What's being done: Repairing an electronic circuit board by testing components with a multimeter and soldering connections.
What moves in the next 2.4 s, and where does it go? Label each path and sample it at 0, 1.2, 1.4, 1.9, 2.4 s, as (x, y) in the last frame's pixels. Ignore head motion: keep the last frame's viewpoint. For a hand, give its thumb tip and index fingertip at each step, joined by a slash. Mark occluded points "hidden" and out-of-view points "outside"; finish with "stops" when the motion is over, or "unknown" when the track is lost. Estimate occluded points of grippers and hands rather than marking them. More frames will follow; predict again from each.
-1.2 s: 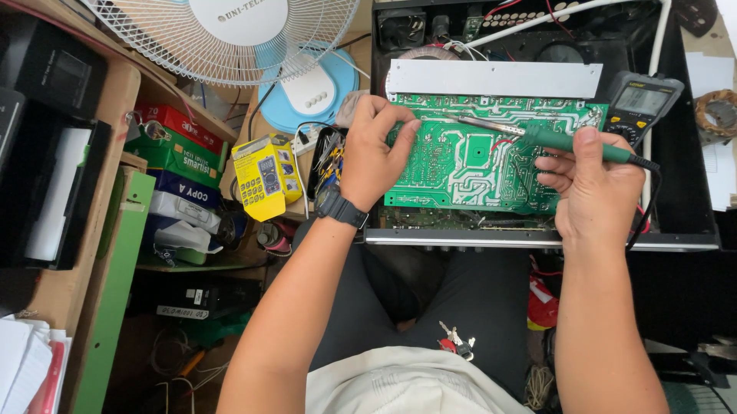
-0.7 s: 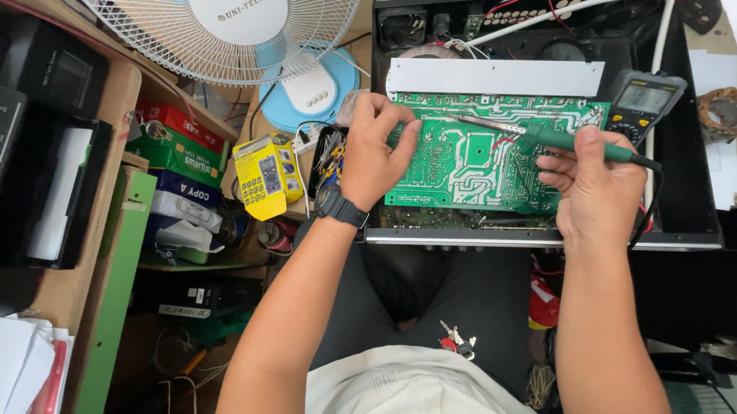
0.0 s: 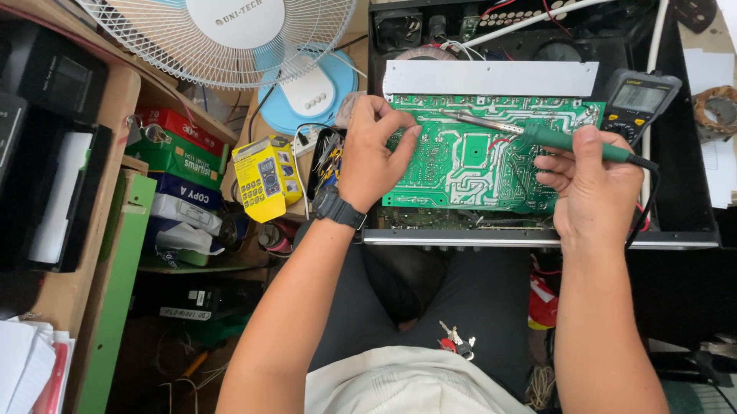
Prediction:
right hand: (588, 124)/(581, 136) (605, 125)/(595, 141) (602, 127)/(594, 142) (597, 134)/(597, 143) (587, 146)/(592, 143)

